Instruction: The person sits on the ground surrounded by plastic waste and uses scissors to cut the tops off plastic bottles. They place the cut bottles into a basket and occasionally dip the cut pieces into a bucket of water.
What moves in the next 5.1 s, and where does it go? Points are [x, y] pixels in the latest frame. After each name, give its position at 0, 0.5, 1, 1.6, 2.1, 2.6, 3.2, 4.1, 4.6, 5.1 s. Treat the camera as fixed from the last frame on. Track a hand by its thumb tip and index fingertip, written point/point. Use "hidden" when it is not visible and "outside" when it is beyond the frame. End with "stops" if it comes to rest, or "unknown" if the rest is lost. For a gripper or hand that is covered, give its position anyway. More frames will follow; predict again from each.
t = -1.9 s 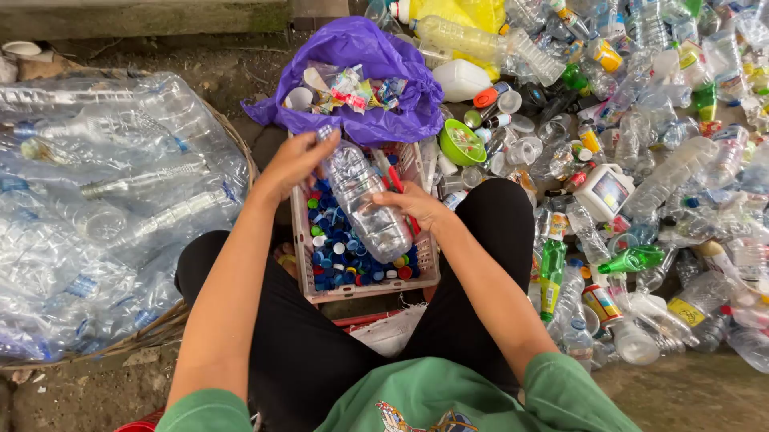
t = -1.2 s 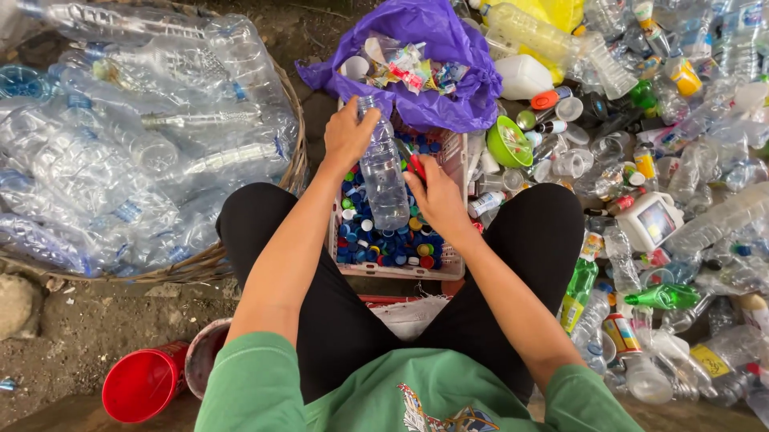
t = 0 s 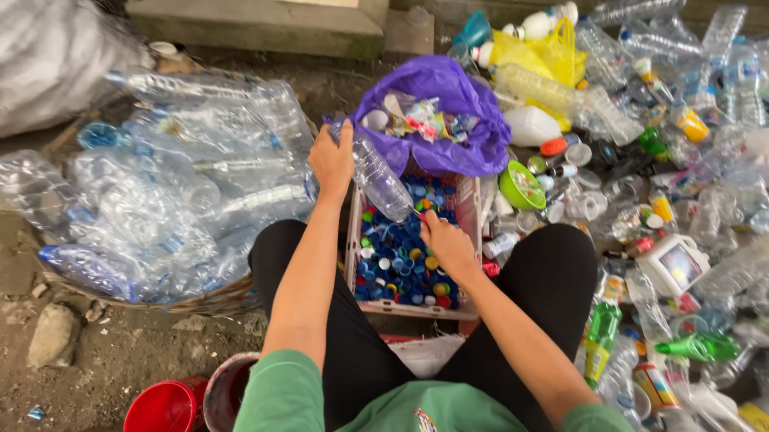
clear ribbed plastic bottle: [376, 176] [397, 199] [397, 205] [384, 204] [378, 188] [385, 198] [388, 195] [377, 182] [363, 175] [396, 166]
red utility knife: [423, 218] [435, 206] [448, 215] [405, 201] [414, 230] [430, 211] [450, 201] [406, 224] [442, 214] [447, 229]
left hand: [349, 121]/[340, 139] [375, 140]/[359, 160] [382, 136]/[384, 153] [384, 149]/[368, 158] [356, 131]/[344, 142] [361, 139]/[350, 158] [374, 135]/[362, 145] [370, 133]/[355, 142] [327, 126]/[309, 129] [403, 158]/[381, 157]
right hand: [424, 227]/[433, 226] [408, 233]/[433, 211] [433, 212]/[433, 208] [404, 211]/[416, 212] [415, 238]/[425, 240] [402, 239]/[426, 208] [437, 203]/[446, 215] [404, 228]/[413, 232] [437, 214]/[445, 230] [421, 215]/[436, 216]

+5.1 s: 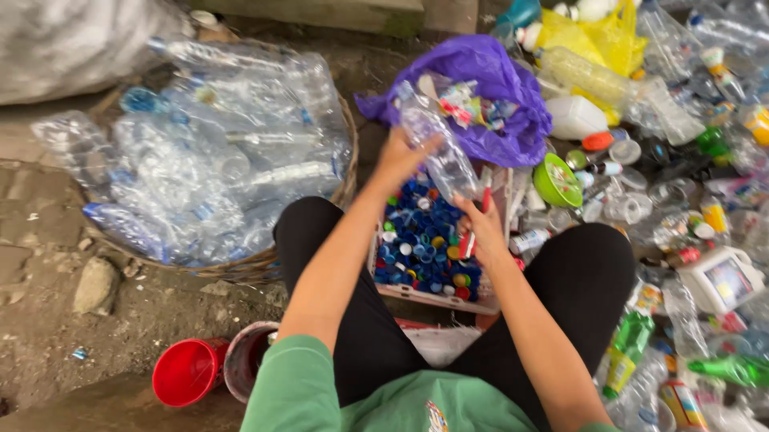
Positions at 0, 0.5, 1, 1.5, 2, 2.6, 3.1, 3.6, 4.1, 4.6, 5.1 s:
clear ribbed plastic bottle: [435, 144] [413, 120] [186, 112] [223, 95] stops
red utility knife: [481, 214] [478, 208] [491, 218] [503, 220] [502, 214] [513, 190] [512, 191] [496, 190] [494, 186] [491, 182] [490, 179]
left hand: [443, 136]/[420, 134] [437, 127]/[410, 127] [202, 104]/[149, 119] [223, 123]/[182, 120] [446, 148]/[423, 135] [436, 194]/[417, 183] [491, 224]/[476, 214] [490, 213]/[485, 208] [493, 214]/[487, 212] [497, 208]/[488, 207] [497, 203]/[490, 203]
right hand: [455, 197]/[471, 199] [459, 193]/[469, 195] [493, 188]/[482, 191] [500, 192]/[501, 198] [497, 196]/[504, 195] [505, 177]/[505, 167] [515, 177]/[518, 174] [512, 178]/[536, 157] [495, 184]/[505, 178] [495, 187]/[493, 170] [492, 185]/[496, 168]

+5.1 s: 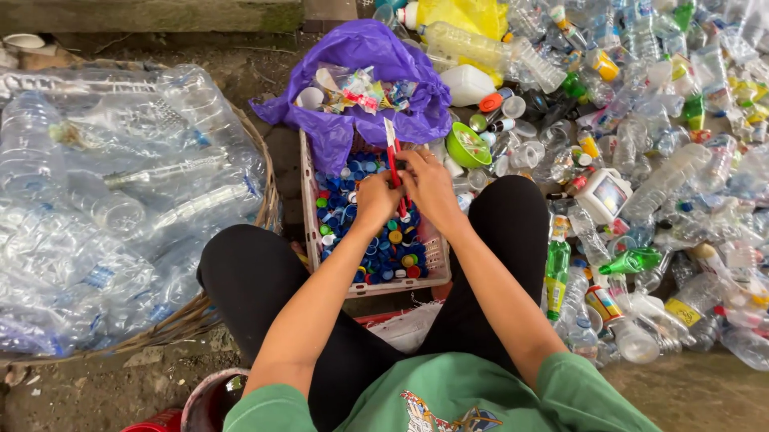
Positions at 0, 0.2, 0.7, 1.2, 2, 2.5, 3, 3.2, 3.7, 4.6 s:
red utility knife: [395, 169] [399, 170] [402, 171] [405, 173] [416, 187] [434, 188] [632, 225] [607, 310] [580, 362] [582, 323]
left hand: [408, 190]/[402, 191] [409, 193]/[403, 196] [411, 193]/[401, 197] [415, 197]/[403, 201] [422, 211]/[408, 211] [382, 197]/[359, 185] [360, 199]/[334, 191] [354, 203]/[328, 201] [330, 220]/[303, 218] [318, 219]/[290, 221]
right hand: [398, 175]/[398, 157] [397, 170]/[408, 162] [398, 175]/[409, 164] [402, 173]/[414, 163] [414, 177]/[414, 178] [440, 157]/[427, 177] [656, 209]/[638, 211] [641, 296]/[622, 293] [565, 350]/[568, 360] [559, 329]/[588, 315]

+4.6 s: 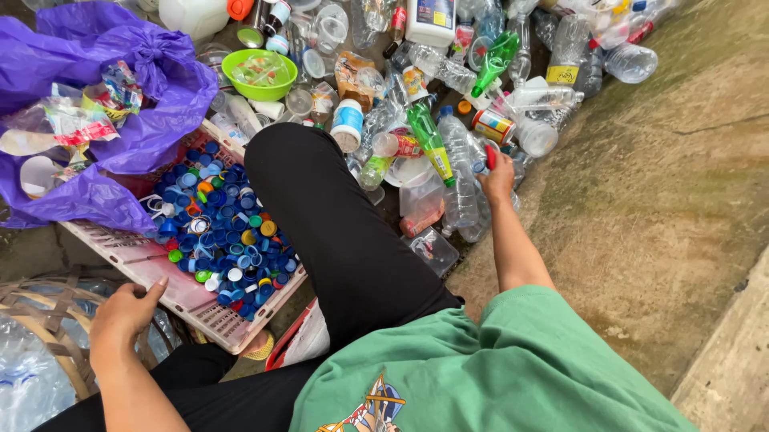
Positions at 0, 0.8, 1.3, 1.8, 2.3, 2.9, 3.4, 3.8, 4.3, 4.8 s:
red utility knife: [490, 158] [523, 23] [42, 92] [147, 199] [131, 236] [43, 317] [99, 306] [145, 237] [150, 238] [138, 186]
clear bottle with blue neck: [493, 184] [443, 77] [30, 326] [6, 325] outside [6, 373] outside [64, 351] [94, 354] outside
printed plastic bottle label: hidden [460, 62] [116, 206] [65, 238] [60, 272] [73, 285] [28, 301] [100, 273] [129, 270] [49, 272]
left hand: [162, 278]/[142, 298] [160, 260]/[146, 268] [3, 271]/[33, 228] [4, 258]/[9, 241] outside outside outside [3, 255]/[23, 249] [71, 243]/[82, 235] outside
right hand: [476, 177]/[491, 147] [475, 45]/[494, 30] [38, 148]/[58, 133] [142, 243]/[145, 211] [151, 291]/[139, 247] [66, 328]/[43, 304] [115, 316]/[95, 292] [130, 280]/[119, 244] [132, 262]/[155, 254] [129, 218]/[155, 218]

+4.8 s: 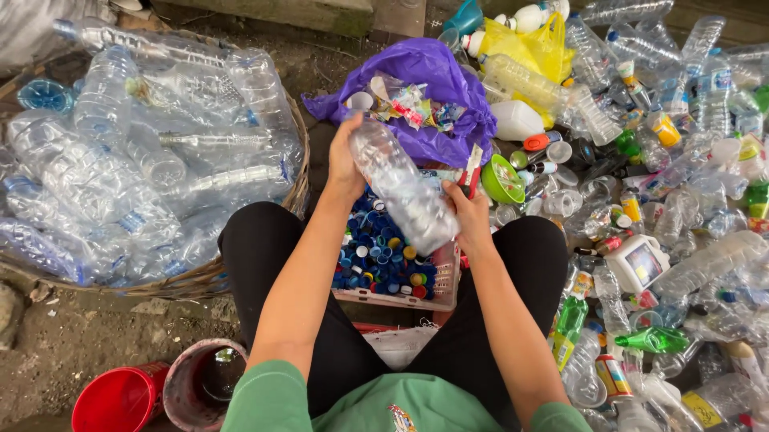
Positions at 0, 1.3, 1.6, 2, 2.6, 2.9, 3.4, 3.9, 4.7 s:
red utility knife: [471, 176] [436, 105] [428, 67] [448, 88] [464, 171] [481, 155] [434, 157] [436, 163] [442, 151]
clear bottle with blue neck: [402, 184] [328, 174] [326, 181] [350, 185] [408, 224] [400, 195] [391, 192] [382, 192] [384, 190]
printed plastic bottle label: [389, 166] [419, 145] [404, 91] [411, 98] stops
left hand: [361, 117]/[370, 123] [333, 121]/[306, 120] [336, 133]/[311, 133] [369, 140]/[344, 136] [457, 209]/[423, 162] [441, 177]/[411, 164] [424, 176]/[398, 164] [411, 177]/[390, 148] [402, 165]/[389, 147]
right hand: [444, 183]/[454, 195] [437, 123]/[445, 115] [423, 82]/[429, 77] [427, 98]/[437, 98] [433, 183]/[444, 175] [484, 148]/[461, 157] [432, 163]/[440, 161] [430, 166]/[445, 168] [438, 158]/[455, 152]

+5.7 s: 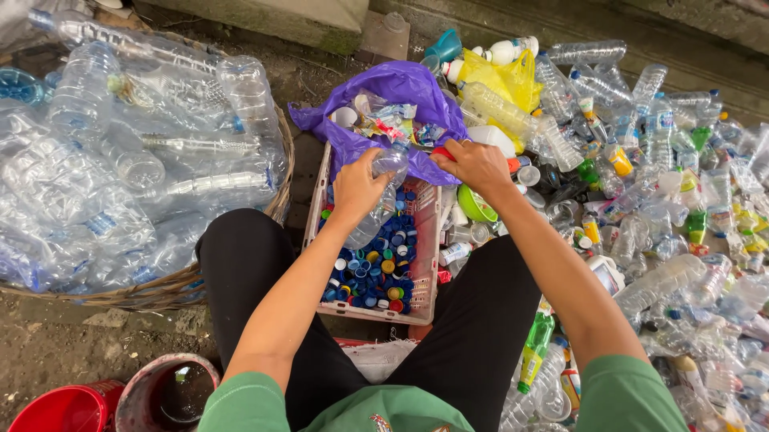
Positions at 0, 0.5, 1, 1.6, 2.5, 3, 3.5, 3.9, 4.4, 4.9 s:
red utility knife: [440, 152] [433, 160] [429, 147] [434, 162] [431, 159] [417, 160] [454, 138] [482, 165] [458, 194] [458, 194]
clear bottle with blue neck: [376, 196] [375, 196] [379, 191] [374, 189] [370, 188] [373, 188] [377, 198] [394, 213] [395, 225] [393, 228]
left hand: [394, 177]/[385, 156] [390, 177]/[385, 153] [393, 176]/[389, 152] [386, 174]/[383, 148] [387, 173]/[381, 148] [383, 173]/[377, 151] [388, 176]/[380, 152] [415, 200]/[402, 172] [423, 213]/[408, 181] [421, 220]/[413, 188]
right hand: [436, 157]/[454, 151] [425, 165]/[442, 162] [428, 151]/[446, 143] [427, 165]/[442, 170] [423, 162]/[437, 172] [414, 159]/[434, 160] [475, 144]/[486, 147] [464, 167]/[474, 187] [433, 188]/[435, 184] [432, 193]/[438, 186]

